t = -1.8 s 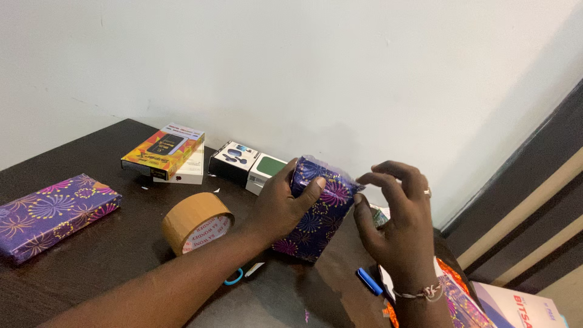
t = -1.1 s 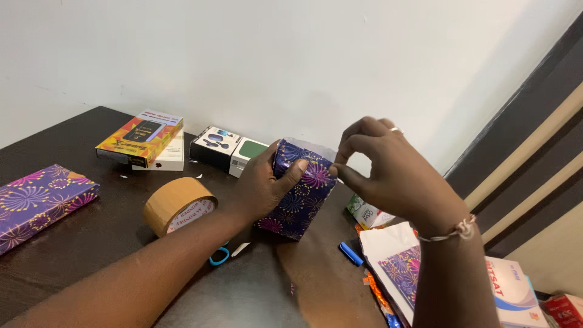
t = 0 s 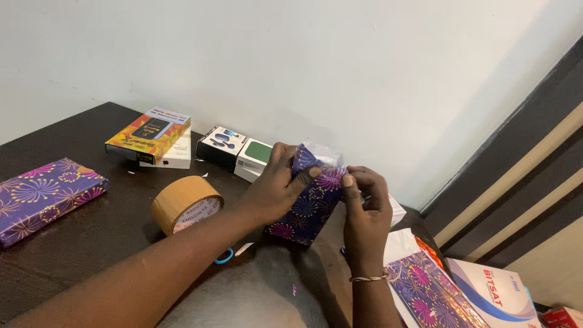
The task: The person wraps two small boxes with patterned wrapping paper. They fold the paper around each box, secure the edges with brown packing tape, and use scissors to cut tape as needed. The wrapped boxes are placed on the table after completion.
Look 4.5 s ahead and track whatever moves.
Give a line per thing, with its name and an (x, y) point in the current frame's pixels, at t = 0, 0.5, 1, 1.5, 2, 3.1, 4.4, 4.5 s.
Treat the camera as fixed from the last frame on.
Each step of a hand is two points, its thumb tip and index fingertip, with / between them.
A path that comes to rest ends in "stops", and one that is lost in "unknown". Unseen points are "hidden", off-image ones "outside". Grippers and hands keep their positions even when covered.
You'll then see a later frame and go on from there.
left hand: (317, 172)/(307, 152) (321, 170)/(306, 157) (318, 162)/(311, 160) (315, 160)/(314, 153) (309, 156)/(314, 155) (316, 169)/(320, 165) (318, 176)/(314, 168) (316, 167)/(315, 163)
right hand: (348, 179)/(347, 177) (353, 174)/(350, 171) (352, 177)/(353, 177) (351, 177)/(350, 160) (347, 175)/(348, 159) (343, 173)/(340, 167) (331, 179)/(337, 172) (331, 179)/(336, 175)

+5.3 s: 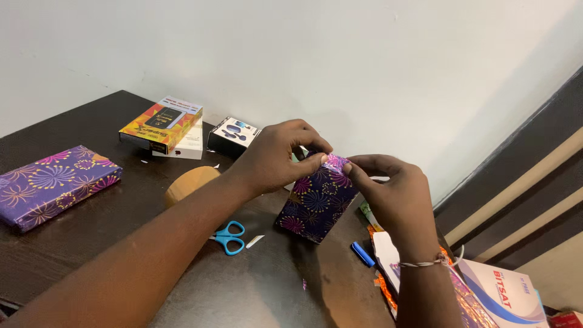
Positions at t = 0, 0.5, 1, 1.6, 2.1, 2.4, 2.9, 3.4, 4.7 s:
box wrapped in purple fireworks paper: (318, 199) (315, 196) (313, 193) (316, 196) (311, 196) (316, 196) (321, 199) (319, 200) (282, 237)
roll of brown packing tape: (193, 187) (193, 187) (193, 187) (193, 187) (193, 187) (193, 187) (193, 187) (193, 187) (282, 163)
left hand: (325, 160)/(327, 152) (322, 154)/(324, 149) (324, 152)/(327, 148) (324, 163)/(326, 154) (324, 165)/(322, 158) (322, 165)/(314, 151) (321, 169)/(328, 153) (318, 168)/(323, 153) (272, 179)/(255, 145)
right hand: (346, 166)/(349, 164) (347, 161)/(351, 160) (350, 161)/(348, 157) (343, 172)/(351, 160) (340, 173)/(343, 162) (342, 174)/(346, 164) (346, 174)/(349, 165) (335, 184)/(342, 162) (314, 208)/(315, 209)

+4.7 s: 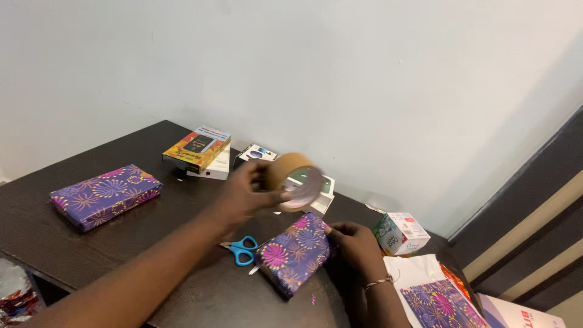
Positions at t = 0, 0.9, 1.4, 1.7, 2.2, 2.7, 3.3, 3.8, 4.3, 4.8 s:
roll of brown packing tape: (294, 182) (331, 197) (342, 192) (340, 203) (330, 187) (326, 187) (328, 178) stops
left hand: (287, 197)/(275, 167) (329, 231)/(322, 199) (327, 227)/(327, 194) (328, 230)/(331, 210) (327, 216)/(324, 199) (323, 212)/(327, 193) (317, 215)/(326, 201) (320, 213)/(329, 201) stops
right hand: (327, 228)/(329, 230) (342, 206)/(360, 186) (369, 192)/(356, 195) (370, 196)/(351, 210) (349, 205)/(361, 183) (350, 206)/(351, 187) (350, 203)/(348, 180) (338, 203)/(347, 175) (353, 191)/(347, 171) (344, 202)/(348, 174)

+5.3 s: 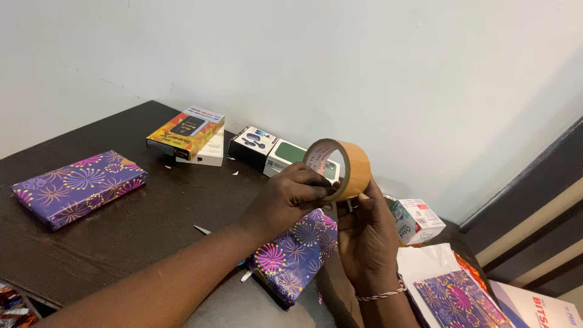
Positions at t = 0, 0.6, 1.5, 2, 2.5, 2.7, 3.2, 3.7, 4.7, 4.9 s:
box wrapped in purple fireworks paper: (295, 254) (295, 254) (295, 254) (295, 254) (295, 254) (295, 254) (295, 254) (295, 254) (298, 251) (308, 236)
roll of brown packing tape: (337, 170) (335, 171) (339, 172) (331, 176) (324, 186) (321, 185) (308, 195) (271, 191) (250, 211) (250, 211)
small piece of brown tape: hidden hidden hidden hidden hidden hidden hidden (343, 200) (350, 193) (364, 166)
left hand: (325, 206)/(331, 192) (324, 208)/(331, 194) (323, 208)/(327, 194) (323, 198)/(323, 176) (319, 185)/(318, 162) (317, 187)/(318, 163) (312, 184)/(315, 178) (284, 177)/(272, 179) (325, 222)/(321, 178) (333, 206)/(331, 163)
right hand: (369, 192)/(356, 167) (357, 196)/(355, 167) (353, 201)/(352, 168) (346, 195)/(350, 187) (335, 199)/(345, 197) (332, 201)/(345, 193) (335, 200)/(339, 196) (349, 200)/(357, 188) (332, 216)/(387, 179) (346, 206)/(414, 157)

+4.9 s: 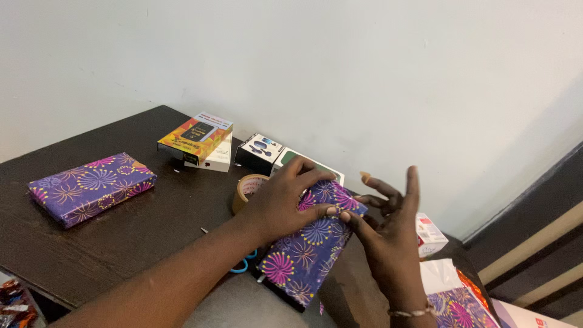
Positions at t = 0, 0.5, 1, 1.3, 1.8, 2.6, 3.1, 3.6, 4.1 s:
box wrapped in purple fireworks paper: (310, 242) (317, 241) (314, 243) (314, 241) (317, 242) (314, 240) (315, 247) (315, 251) (318, 252)
small piece of brown tape: (365, 177) (368, 186) (364, 182) (362, 182) (363, 182) (358, 182) (340, 195) (351, 196) (346, 205)
left hand: (334, 215)/(332, 173) (333, 202)/(334, 188) (338, 200)/(340, 192) (322, 190)/(333, 187) (323, 185)/(328, 183) (311, 187)/(316, 188) (318, 210)/(332, 198) (321, 207)/(329, 199) (322, 212)/(328, 201)
right hand: (347, 215)/(414, 170) (348, 220)/(426, 166) (344, 225)/(423, 170) (339, 222)/(419, 166) (340, 223)/(416, 165) (337, 221)/(409, 165) (339, 221)/(402, 164) (369, 201)/(394, 174) (351, 196)/(353, 159)

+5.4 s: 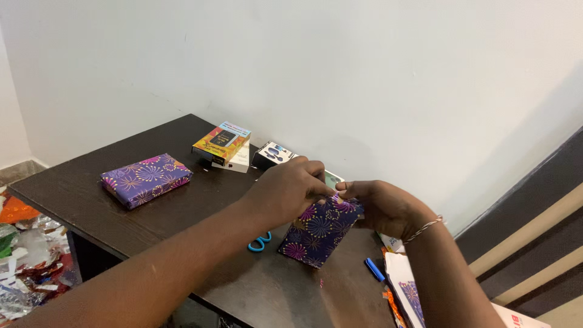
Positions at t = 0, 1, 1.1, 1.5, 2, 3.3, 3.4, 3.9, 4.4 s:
box wrapped in purple fireworks paper: (319, 230) (319, 233) (317, 232) (317, 233) (319, 229) (205, 197) (187, 203) (177, 200) (177, 200)
left hand: (327, 201)/(333, 193) (325, 199)/(331, 194) (325, 200)/(331, 193) (324, 202)/(330, 193) (321, 203)/(333, 182) (201, 173)/(201, 173) (187, 180)/(184, 181) (196, 230)/(178, 163) (180, 197)/(161, 160)
right hand: (346, 189)/(336, 194) (339, 204)/(357, 184) (341, 205)/(359, 186) (337, 203)/(363, 175) (327, 227)/(376, 188) (337, 227)/(337, 215) (336, 227)/(336, 217) (334, 230)/(334, 218) (330, 232)/(333, 219)

